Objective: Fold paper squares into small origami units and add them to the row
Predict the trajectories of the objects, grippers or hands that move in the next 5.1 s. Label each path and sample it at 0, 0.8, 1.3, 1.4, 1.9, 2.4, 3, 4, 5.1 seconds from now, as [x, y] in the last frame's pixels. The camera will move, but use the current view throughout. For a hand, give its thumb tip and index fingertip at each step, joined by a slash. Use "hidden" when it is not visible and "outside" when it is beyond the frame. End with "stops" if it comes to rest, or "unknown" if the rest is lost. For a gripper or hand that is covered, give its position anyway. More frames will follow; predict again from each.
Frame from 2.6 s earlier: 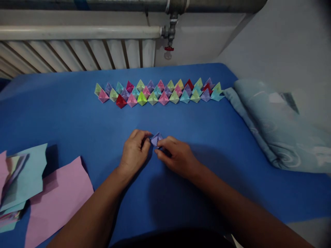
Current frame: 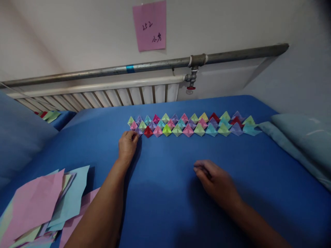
left hand: [137, 135]/[138, 134] [137, 136]/[135, 137] [137, 136]/[136, 138] [136, 137]/[135, 138] [129, 140]/[133, 140] [144, 146]/[146, 145] [178, 176]/[181, 177] [179, 175]/[180, 172] [168, 195]/[166, 185]
right hand: [197, 166]/[193, 167] [194, 166]/[191, 168] [194, 166]/[191, 168] [194, 166]/[191, 168] [195, 167]/[191, 168] [196, 172]/[190, 171] [184, 169]/[180, 168] [181, 170]/[177, 170] outside

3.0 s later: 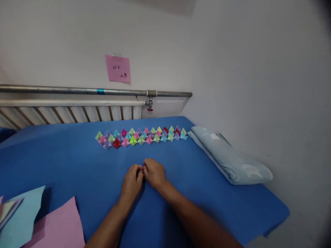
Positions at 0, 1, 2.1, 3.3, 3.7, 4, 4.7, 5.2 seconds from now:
left hand: [141, 170]/[144, 171] [142, 169]/[143, 168] [134, 186]/[132, 180] unknown
right hand: [146, 166]/[143, 166] [144, 167]/[141, 168] [237, 223]/[231, 218] outside/[220, 245] outside outside/[221, 247] outside/[213, 241] [217, 247]/[210, 240]

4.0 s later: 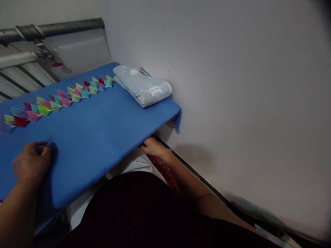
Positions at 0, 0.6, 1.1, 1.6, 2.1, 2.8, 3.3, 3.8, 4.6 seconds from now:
pink paper square: outside outside outside outside outside outside outside outside [65, 133]
right hand: [140, 147]/[137, 147] [138, 147]/[134, 146] [138, 148]/[135, 147] [140, 147]/[138, 147] [139, 149]/[137, 150] [128, 171]/[131, 176] [80, 174]/[83, 178] [48, 143]/[47, 149] [71, 112]/[71, 113]

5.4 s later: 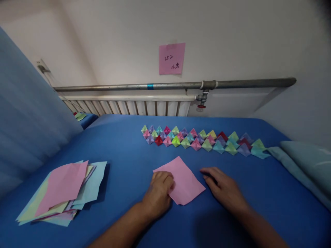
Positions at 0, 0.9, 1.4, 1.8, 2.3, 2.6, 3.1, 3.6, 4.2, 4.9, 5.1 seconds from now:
pink paper square: [179, 180] [178, 178] [185, 183] [185, 183] [182, 179] [180, 177] [135, 153] [78, 176] stops
light blue paper square: [94, 182] [94, 182] [94, 182] [94, 182] [94, 182] [94, 182] [94, 182] [94, 182] [158, 205] [157, 206] [158, 212]
left hand: [167, 187]/[175, 188] [162, 180]/[167, 181] [170, 188]/[172, 185] [168, 189]/[171, 187] [168, 187]/[171, 181] [165, 182]/[168, 181] [107, 170]/[112, 165] [82, 202]/[77, 188] [141, 236]/[150, 237] [141, 240]/[147, 238] outside
right hand: [207, 175]/[199, 172] [199, 188]/[187, 177] [192, 196]/[184, 187] unknown

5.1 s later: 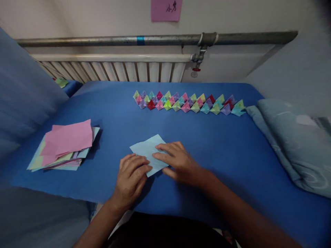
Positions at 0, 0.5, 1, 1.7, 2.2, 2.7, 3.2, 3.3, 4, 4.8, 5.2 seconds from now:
light blue paper square: [151, 154] [173, 136] [174, 135] [173, 124] [169, 136] [168, 136] [168, 136] stops
left hand: [143, 170]/[151, 169] [158, 135]/[156, 136] [162, 130]/[160, 129] [159, 125]/[156, 127] [154, 134]/[156, 126] [173, 149]/[173, 142] [172, 145]/[172, 146] [171, 144]/[171, 146] [171, 141]/[169, 144] [168, 141]/[166, 143] [171, 146]/[179, 143]
right hand: [165, 164]/[154, 157] [182, 135]/[181, 132] [185, 134]/[184, 131] [187, 129]/[189, 132] [181, 143]/[177, 132] [181, 143]/[177, 143] [188, 142]/[179, 138] [187, 142]/[180, 140] [187, 140]/[186, 143] [186, 139]/[187, 141] [186, 139]/[188, 139]

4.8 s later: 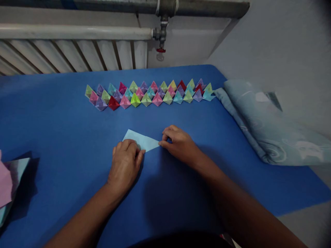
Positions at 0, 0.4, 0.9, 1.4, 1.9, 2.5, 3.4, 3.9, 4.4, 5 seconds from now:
light blue paper square: [140, 141] [138, 140] [138, 141] [139, 142] [150, 157] [153, 165] [154, 161] [151, 153] stops
left hand: [142, 150]/[140, 153] [147, 157]/[156, 149] [146, 158]/[147, 154] [143, 153]/[145, 152] [144, 151]/[141, 152] [141, 157]/[148, 156] [151, 172]/[152, 166] [149, 165]/[150, 167] [151, 161]/[149, 164] [145, 163]/[157, 154]
right hand: [162, 141]/[165, 144] [163, 140]/[165, 141] [157, 144]/[156, 142] [155, 141]/[152, 136] [149, 153]/[148, 138] [147, 154]/[143, 146] [177, 168]/[163, 167] [170, 159]/[163, 161] [170, 154]/[170, 159] [172, 153]/[171, 156]

